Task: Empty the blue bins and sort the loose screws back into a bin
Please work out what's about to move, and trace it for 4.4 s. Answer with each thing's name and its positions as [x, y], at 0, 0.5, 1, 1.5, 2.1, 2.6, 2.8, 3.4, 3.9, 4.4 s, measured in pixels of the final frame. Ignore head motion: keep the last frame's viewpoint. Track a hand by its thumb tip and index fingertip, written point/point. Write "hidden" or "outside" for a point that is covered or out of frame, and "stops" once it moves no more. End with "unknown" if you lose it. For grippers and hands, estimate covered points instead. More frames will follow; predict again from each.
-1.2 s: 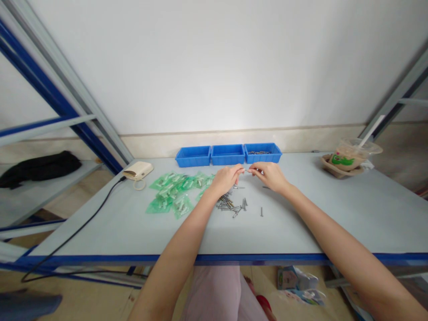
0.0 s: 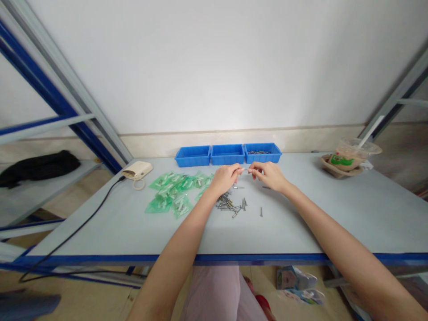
metal screw: [247, 169] [249, 167] [262, 151] hidden hidden hidden hidden hidden hidden hidden
metal screw: [240, 188] [240, 188] [240, 188] [240, 188] [240, 188] [247, 180] [248, 178] [248, 178] [247, 178] [247, 174]
small white plastic piece: [242, 169] [243, 170] [234, 164] [239, 170] hidden hidden hidden hidden [244, 180] [243, 175]
left hand: [242, 170]/[242, 176] [244, 170]/[242, 178] [235, 164]/[234, 174] [240, 170]/[236, 178] [243, 183]/[242, 182] [244, 182]/[245, 178] [246, 184]/[244, 182] [246, 184]/[244, 184] [245, 182]/[244, 182] [245, 178]/[245, 177]
right hand: [248, 170]/[250, 176] [251, 167]/[254, 176] [262, 147]/[265, 160] [244, 184]/[245, 185] [251, 177]/[251, 179] [248, 182]/[248, 180] [248, 181]/[246, 182] [246, 181]/[247, 179] [250, 177]/[250, 180] [250, 175]/[248, 178]

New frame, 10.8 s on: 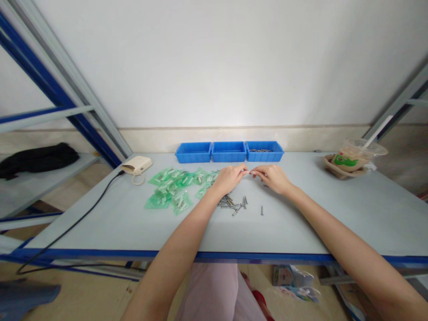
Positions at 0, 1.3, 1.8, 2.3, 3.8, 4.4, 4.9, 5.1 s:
metal screw: hidden hidden hidden hidden hidden hidden [235, 197] [243, 175]
small white plastic piece: [245, 172] [246, 173] [245, 171] [245, 171] [233, 161] [236, 165] [239, 169] [240, 169]
left hand: [248, 172]/[247, 173] [248, 171]/[247, 173] [248, 171]/[247, 171] [246, 170]/[245, 175] [235, 162]/[231, 172] [239, 166]/[235, 173] [241, 169]/[237, 175] [242, 169]/[239, 176]
right hand: [254, 172]/[252, 176] [253, 173]/[250, 177] [252, 173]/[251, 177] [252, 174]/[251, 174] [246, 181]/[245, 181] [235, 207]/[233, 204] [234, 199]/[236, 203] [243, 177]/[243, 180]

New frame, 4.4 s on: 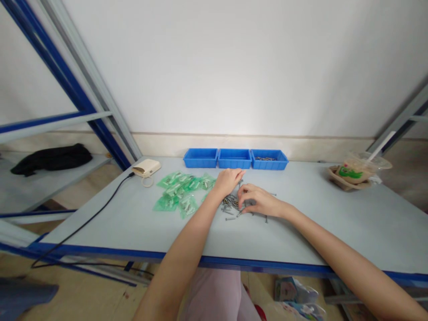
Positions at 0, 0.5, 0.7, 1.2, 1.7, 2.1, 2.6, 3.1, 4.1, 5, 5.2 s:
metal screw: hidden [241, 203] [249, 182] [252, 177] stops
small white plastic piece: [242, 172] [244, 176] [246, 176] [248, 176] stops
left hand: [245, 172]/[241, 179] [247, 176]/[242, 181] [248, 176]/[244, 183] [251, 175]/[249, 183] [251, 176]/[249, 183] [251, 177]/[248, 184] [252, 177]/[249, 184] [252, 177]/[249, 184] [251, 178]/[249, 183] [252, 176]/[248, 186] [253, 178]/[251, 180]
right hand: [241, 213]/[239, 210] [240, 205]/[241, 209] [249, 183]/[249, 186] [255, 179]/[253, 178] [256, 179]/[254, 179] [256, 179]/[253, 177] [256, 180]/[254, 178] [255, 180]/[254, 179] [255, 181]/[254, 181] [255, 182]/[254, 180] [257, 179]/[256, 183]

